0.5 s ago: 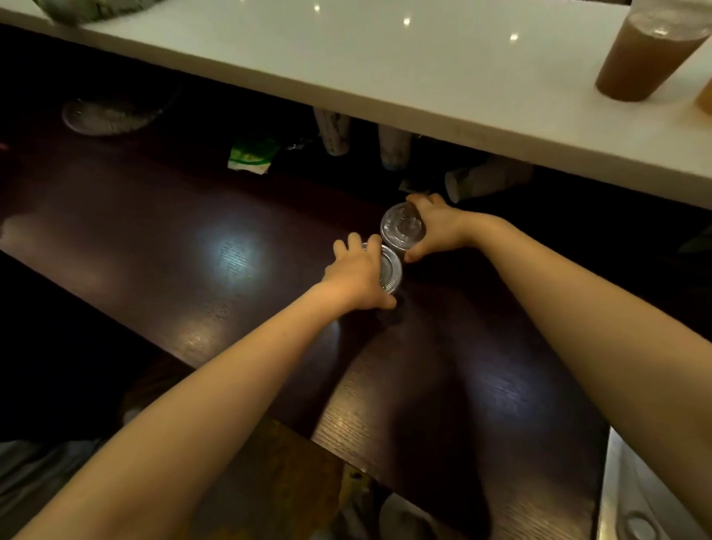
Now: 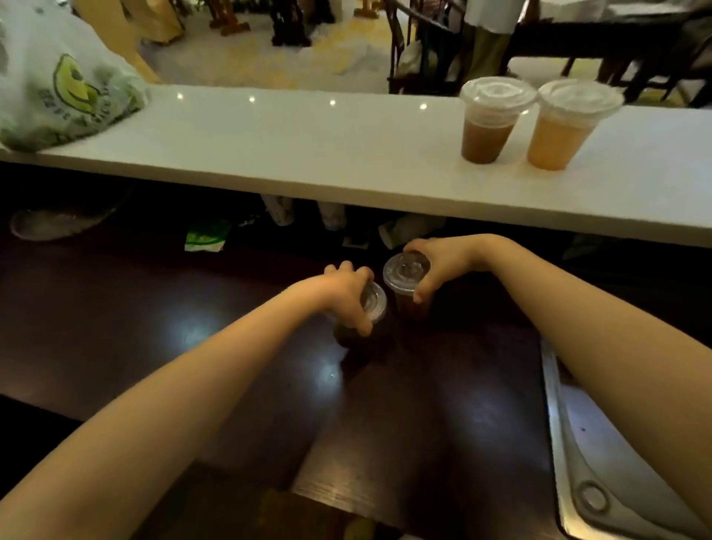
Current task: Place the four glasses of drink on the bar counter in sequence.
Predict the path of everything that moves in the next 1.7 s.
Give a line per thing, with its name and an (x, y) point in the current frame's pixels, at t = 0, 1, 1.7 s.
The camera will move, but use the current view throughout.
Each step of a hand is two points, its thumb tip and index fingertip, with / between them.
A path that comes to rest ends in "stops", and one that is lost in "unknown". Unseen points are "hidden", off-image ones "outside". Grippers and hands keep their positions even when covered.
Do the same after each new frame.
lidded plastic cup of dark drink: (360, 314) outside (639, 144)
lidded plastic cup of reddish-brown drink: (409, 284) outside outside
left hand: (369, 331)/(371, 271) outside (688, 141)/(670, 94)
right hand: (413, 297)/(406, 244) outside outside

